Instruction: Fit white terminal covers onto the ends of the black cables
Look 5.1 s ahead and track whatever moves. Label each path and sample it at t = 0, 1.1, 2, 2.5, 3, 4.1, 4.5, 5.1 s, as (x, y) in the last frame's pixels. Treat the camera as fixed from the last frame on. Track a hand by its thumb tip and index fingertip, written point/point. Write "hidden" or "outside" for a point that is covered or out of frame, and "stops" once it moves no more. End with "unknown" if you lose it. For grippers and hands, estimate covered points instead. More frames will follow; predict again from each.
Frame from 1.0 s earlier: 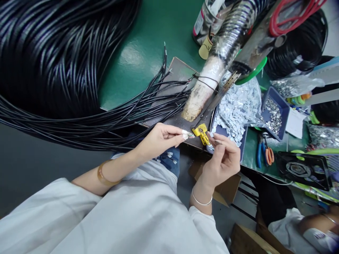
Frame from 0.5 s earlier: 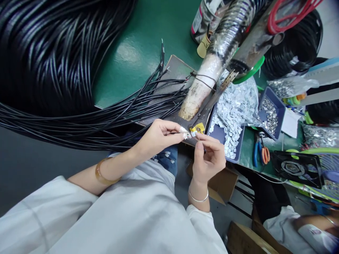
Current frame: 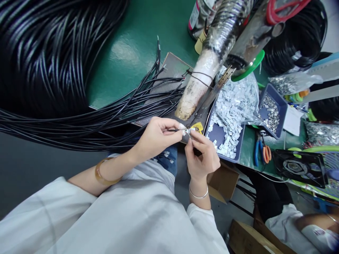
black cable: (173, 131) (173, 128) (174, 128) (175, 130) (175, 169) hidden hidden hidden
black cable: hidden hidden hidden hidden hidden (177, 174) (176, 140) (177, 140)
white terminal cover: (188, 131) (191, 130) (192, 130) (191, 132) (183, 173) hidden hidden hidden
white terminal cover: hidden hidden hidden hidden hidden hidden (220, 133) (189, 137)
left hand: (185, 135)/(187, 135) (187, 134)/(189, 134) (186, 132)/(190, 135) (187, 135)/(190, 136) (181, 161)/(183, 161) (179, 184)/(182, 175) (181, 148)/(183, 145) (192, 146)/(184, 151)
right hand: (188, 140)/(190, 143) (195, 138)/(198, 138) (190, 135)/(192, 137) (192, 138)/(195, 142) (267, 170)/(283, 170) (212, 134)/(213, 135) (217, 136)/(219, 141) (192, 142)/(190, 141)

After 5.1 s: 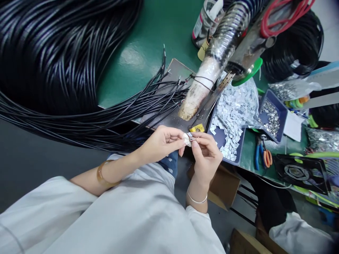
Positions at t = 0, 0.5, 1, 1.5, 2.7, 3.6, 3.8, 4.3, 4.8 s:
black cable: (179, 139) (176, 144) (173, 135) (174, 131) (176, 127) (176, 127) (176, 127) (176, 127) (174, 150)
white terminal cover: (191, 137) (192, 147) (191, 136) (192, 132) (193, 130) (192, 131) (192, 130) (192, 131) (186, 156)
left hand: (194, 145)/(186, 150) (190, 150)/(191, 150) (187, 142)/(185, 141) (189, 136)/(188, 138) (189, 132)/(190, 133) (188, 133)/(189, 134) (189, 133)/(188, 134) (188, 134)/(189, 134) (178, 154)/(182, 158)
right hand: (193, 141)/(192, 141) (196, 141)/(195, 140) (192, 146)/(194, 145) (191, 145)/(192, 144) (192, 141)/(193, 140) (190, 139)/(193, 141) (191, 138)/(192, 138) (190, 140)/(191, 141) (238, 161)/(271, 159)

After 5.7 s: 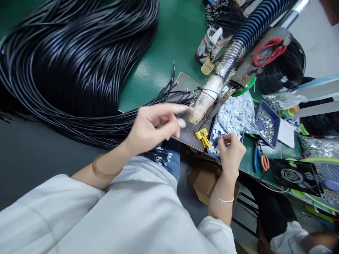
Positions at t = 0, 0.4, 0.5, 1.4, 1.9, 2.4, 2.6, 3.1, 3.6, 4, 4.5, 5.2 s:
black cable: (180, 115) (188, 140) (188, 139) (186, 140) (183, 137) (183, 133) (184, 132) (187, 129) (184, 132) (185, 131) (185, 130) (185, 137)
white terminal cover: hidden (223, 141) (213, 138) (197, 139) (200, 138) (198, 135) (198, 133) (202, 131) (199, 133) (200, 133) (201, 131) (201, 139)
left hand: (183, 123)/(188, 114) (196, 145)/(193, 145) (196, 144)/(193, 143) (196, 147)/(195, 148) (196, 143)/(193, 143) (195, 138)/(194, 139) (197, 137)/(196, 138) (198, 132)/(198, 134) (195, 137)/(196, 138) (196, 136)/(197, 137) (196, 133)/(197, 135) (194, 141)/(197, 143)
right hand: (223, 139)/(222, 141) (222, 145)/(225, 147) (215, 144)/(216, 145) (197, 143)/(196, 141) (201, 144)/(202, 142) (199, 143)/(201, 143) (197, 143)/(198, 143) (198, 140)/(199, 138) (199, 142)/(200, 141) (198, 141)/(200, 140) (198, 139)/(201, 138) (207, 146)/(210, 145)

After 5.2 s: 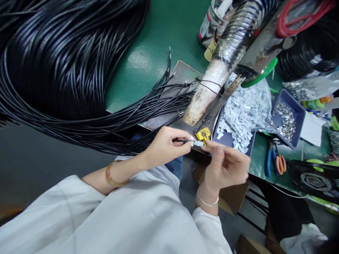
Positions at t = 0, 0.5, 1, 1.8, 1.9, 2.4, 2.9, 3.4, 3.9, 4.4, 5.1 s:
black cable: hidden (165, 126) (170, 138) (178, 143) (177, 142) (180, 139) (181, 142) (180, 144) (177, 141) (177, 137) (179, 136)
white terminal cover: (199, 143) (198, 155) (198, 155) hidden hidden hidden hidden hidden hidden hidden hidden
white terminal cover: hidden hidden hidden hidden hidden (218, 150) (195, 140) (193, 142) (205, 139) (196, 146) (196, 138)
left hand: (191, 145)/(195, 147) (172, 130)/(174, 120) (178, 149)/(176, 145) (194, 148)/(186, 153) (193, 146)/(187, 152) (195, 146)/(188, 148) (198, 150)/(188, 154) (198, 149)/(186, 154) (197, 150)/(191, 150) (191, 139)/(188, 143) (193, 140)/(192, 143)
right hand: (207, 151)/(211, 150) (226, 140)/(227, 143) (218, 138)/(219, 140) (218, 139)/(218, 141) (217, 139)/(218, 142) (221, 147)/(224, 153) (196, 146)/(195, 143) (195, 149)/(193, 146) (213, 150)/(212, 146) (197, 155)/(199, 155) (196, 147)/(198, 149)

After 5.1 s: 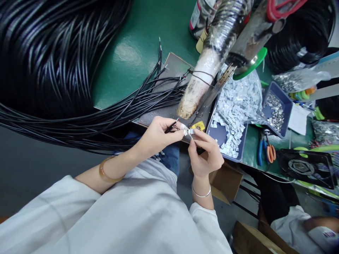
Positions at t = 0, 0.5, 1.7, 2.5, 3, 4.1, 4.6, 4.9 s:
black cable: hidden hidden hidden hidden (138, 118) (175, 135) (175, 139) (178, 138)
white terminal cover: (190, 131) (195, 126) (192, 131) (193, 135) (186, 150) (186, 150) hidden hidden
white terminal cover: hidden hidden hidden hidden hidden (197, 133) (189, 134) (189, 134)
left hand: (187, 133)/(187, 137) (188, 126)/(189, 131) (187, 132)/(188, 136) (187, 136)/(187, 142) (145, 106)/(146, 134) (189, 142)/(181, 145) (192, 146)/(183, 147) (192, 150)/(181, 154)
right hand: (191, 141)/(193, 142) (191, 137)/(193, 135) (191, 137)/(193, 138) (223, 145)/(221, 144) (219, 131)/(220, 134) (197, 140)/(196, 139) (189, 140)/(188, 139) (190, 141)/(188, 140)

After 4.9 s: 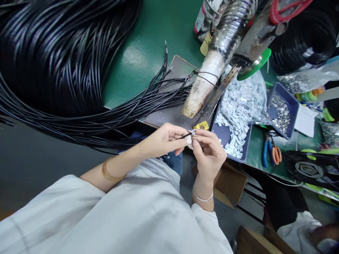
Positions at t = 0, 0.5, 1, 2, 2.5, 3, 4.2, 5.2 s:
black cable: (183, 136) (177, 131) (177, 129) (180, 126) (180, 127) (180, 128) (174, 141) (178, 142)
white terminal cover: (193, 133) (201, 135) (196, 130) (198, 126) (198, 129) (197, 129) (191, 143) (187, 143)
left hand: (197, 148)/(186, 151) (194, 136)/(192, 138) (191, 131)/(189, 136) (191, 128)/(184, 135) (190, 129)/(186, 136) (191, 129)/(182, 136) (186, 143)/(186, 148) (179, 133)/(178, 131)
right hand: (194, 140)/(193, 138) (199, 143)/(202, 143) (196, 139)/(199, 140) (197, 134)/(198, 135) (217, 142)/(221, 140) (197, 136)/(199, 135) (230, 129)/(231, 132) (225, 132)/(225, 136)

